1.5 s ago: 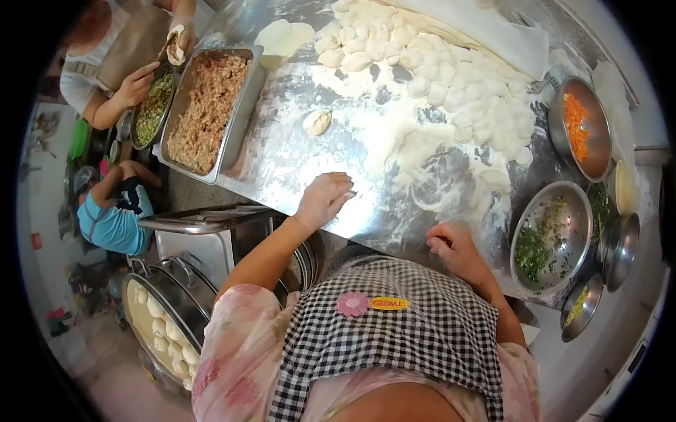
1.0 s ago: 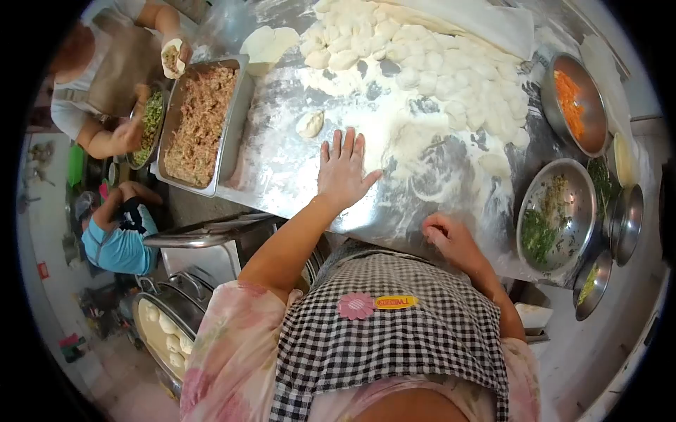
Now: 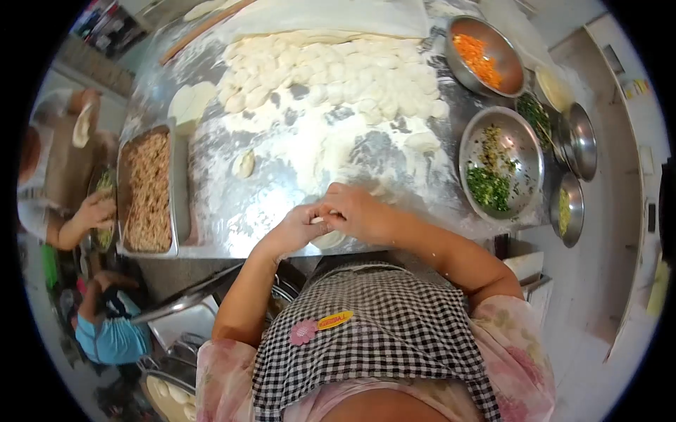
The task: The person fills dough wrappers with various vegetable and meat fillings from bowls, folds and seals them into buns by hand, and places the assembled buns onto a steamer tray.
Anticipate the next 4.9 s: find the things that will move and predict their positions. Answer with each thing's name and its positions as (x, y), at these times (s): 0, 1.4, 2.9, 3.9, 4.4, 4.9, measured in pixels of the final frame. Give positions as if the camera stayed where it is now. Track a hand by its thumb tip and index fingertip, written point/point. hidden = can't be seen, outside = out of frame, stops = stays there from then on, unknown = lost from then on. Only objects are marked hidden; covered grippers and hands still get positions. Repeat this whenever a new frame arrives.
white dough wrapper / bun: (327, 232) (552, 123) (535, 125) (543, 123) (542, 112) (572, 128)
flat wooden filling spatula: (550, 142) (553, 141) (567, 143) (572, 141) (566, 135) (587, 120)
left hand: (334, 229)/(341, 211) (561, 135)/(555, 126) (537, 132)/(532, 115) (545, 128)/(546, 111) (547, 125)/(542, 105) (579, 141)/(572, 118)
right hand: (328, 219)/(324, 209) (550, 154)/(545, 147) (560, 156)/(554, 148) (562, 152)/(556, 144) (565, 155)/(562, 145) (574, 139)/(570, 127)

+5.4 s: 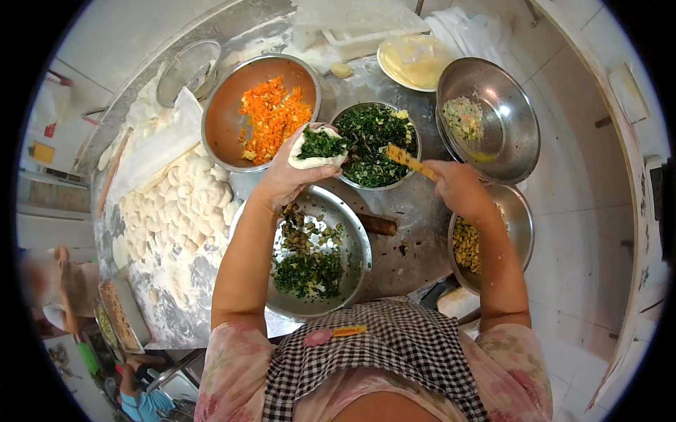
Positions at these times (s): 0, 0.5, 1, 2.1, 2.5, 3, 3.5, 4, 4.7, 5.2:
white dough wrapper / bun: (317, 148) (336, 144) (342, 143) (355, 149) (345, 138) (351, 142) (331, 180) (282, 257) (203, 356) (182, 368)
flat wooden filling spatula: (410, 161) (407, 166) (413, 161) (381, 159) (393, 142) (385, 151) (390, 160) stops
left hand: (338, 171)/(333, 131) (354, 165)/(350, 134) (360, 165)/(355, 131) (370, 160)/(369, 141) (357, 149)/(352, 124) (368, 141)/(352, 112) (346, 173)/(337, 150) (313, 256)/(285, 208) (184, 361)/(188, 340) (170, 364)/(169, 355)
right hand: (438, 177)/(428, 164) (430, 182)/(420, 168) (436, 179)/(428, 163) (414, 176)/(398, 157) (420, 165)/(411, 153) (404, 157)/(399, 138) (355, 187)/(351, 174) (292, 257)/(282, 249) (198, 339)/(195, 341) (191, 376)/(189, 368)

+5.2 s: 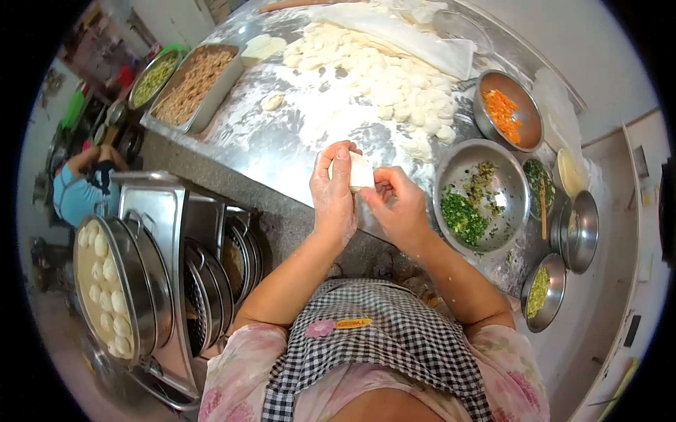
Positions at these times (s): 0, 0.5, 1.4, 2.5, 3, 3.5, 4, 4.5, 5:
white dough wrapper / bun: (358, 172) (473, 202) (493, 197) (175, 267) (98, 320) (100, 343) (97, 340) hidden hidden
left hand: (343, 152)/(348, 145) (488, 174)/(485, 185) (501, 182)/(503, 183) (157, 253)/(167, 239) (140, 363)/(147, 344) (208, 383)/(219, 373) (179, 343)/(184, 331) (261, 236)/(266, 219) (400, 221)/(412, 193)
right hand: (367, 190)/(370, 180) (490, 201)/(485, 196) (545, 188)/(545, 188) (158, 268)/(143, 253) (99, 323)/(94, 316) (103, 342)/(94, 343) (159, 214)/(172, 226) (376, 214)/(372, 198) (418, 229)/(414, 213)

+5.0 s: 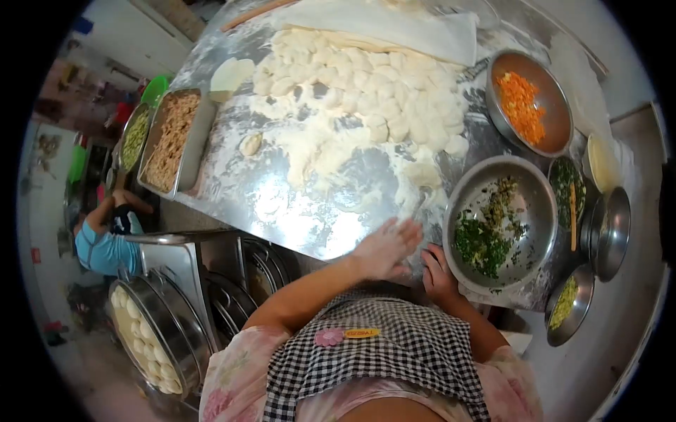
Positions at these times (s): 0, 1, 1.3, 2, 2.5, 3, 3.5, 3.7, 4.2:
white dough wrapper / bun: (423, 174) hidden hidden hidden hidden (373, 198) (420, 213) (483, 227) (534, 227)
flat wooden filling spatula: (574, 216) (574, 216) (574, 216) (574, 216) (574, 216) (574, 216) (574, 216) (573, 209) (560, 212)
left hand: (408, 266)/(420, 232) (376, 214)/(379, 184) (373, 213)/(372, 193) (398, 197)/(398, 158) (382, 212)/(388, 184) (369, 194)/(369, 187) (447, 233)/(450, 220) (508, 247)/(508, 231) (556, 243)/(551, 230)
right hand: (429, 269)/(423, 253) (429, 264)/(428, 248) (431, 263)/(429, 247) (429, 263)/(427, 246) (430, 264)/(429, 253) (388, 208)/(384, 210) (549, 229)/(551, 225) (577, 233)/(582, 236) (571, 242)/(570, 233)

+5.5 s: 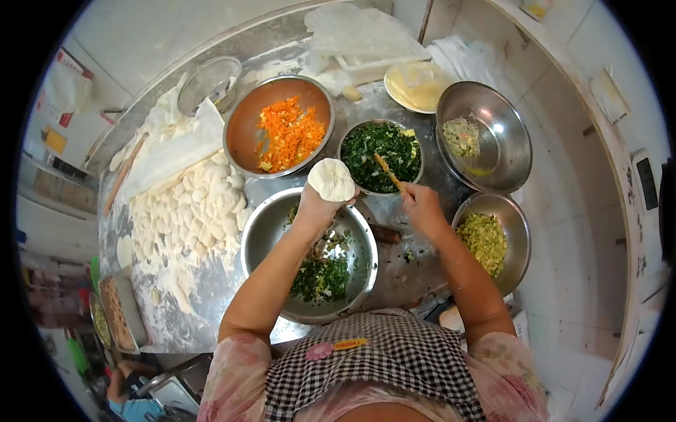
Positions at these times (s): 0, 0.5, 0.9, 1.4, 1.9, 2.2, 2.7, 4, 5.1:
white dough wrapper / bun: (332, 180) (359, 155) (375, 166) (366, 163) (374, 166) (376, 165) (377, 163) (365, 150) (366, 186)
flat wooden filling spatula: (391, 174) (392, 172) (393, 178) (388, 177) (410, 169) (400, 180) (389, 179) (385, 156) (411, 170)
left hand: (354, 186)/(348, 176) (376, 168)/(370, 151) (384, 174)/(369, 162) (378, 173)/(360, 157) (384, 179)/(370, 155) (384, 175)/(371, 153) (381, 171)/(376, 146) (384, 164)/(381, 137) (380, 181)/(374, 161)
right hand: (405, 195)/(401, 189) (413, 191)/(405, 186) (409, 195)/(400, 192) (406, 189)/(400, 187) (424, 186)/(419, 183) (417, 196)/(412, 191) (405, 197)/(395, 184) (422, 170)/(409, 151) (381, 197)/(378, 174)

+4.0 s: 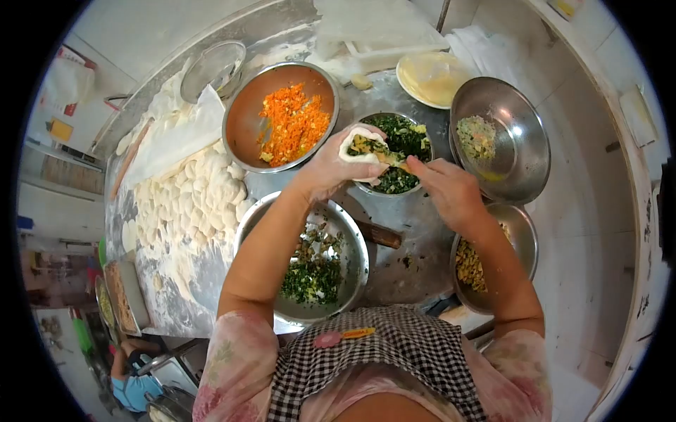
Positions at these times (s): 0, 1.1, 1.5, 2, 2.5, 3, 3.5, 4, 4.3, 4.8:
white dough wrapper / bun: (363, 154) (363, 194) (335, 254) (266, 321) (217, 360) (250, 371) (297, 357) (264, 343) (243, 331) (223, 373)
flat wooden filling spatula: (388, 159) (418, 171) (418, 171) (418, 171) (418, 171) (418, 171) (418, 171) (418, 171) (418, 171) hidden
left hand: (382, 173)/(383, 139) (377, 191)/(374, 166) (361, 260)/(340, 210) (258, 307)/(274, 307) (194, 356)/(206, 342) (233, 354)/(251, 353) (281, 339)/(301, 340) (243, 331)/(259, 325) (222, 322)/(236, 315) (207, 368)/(213, 362)
right hand: (427, 179)/(413, 157) (378, 207)/(378, 181) (349, 244)/(338, 235) (288, 294)/(273, 290) (197, 368)/(196, 352) (257, 381)/(251, 377) (409, 235)/(413, 226) (428, 189)/(434, 188) (307, 297)/(308, 298) (223, 370)/(218, 366)

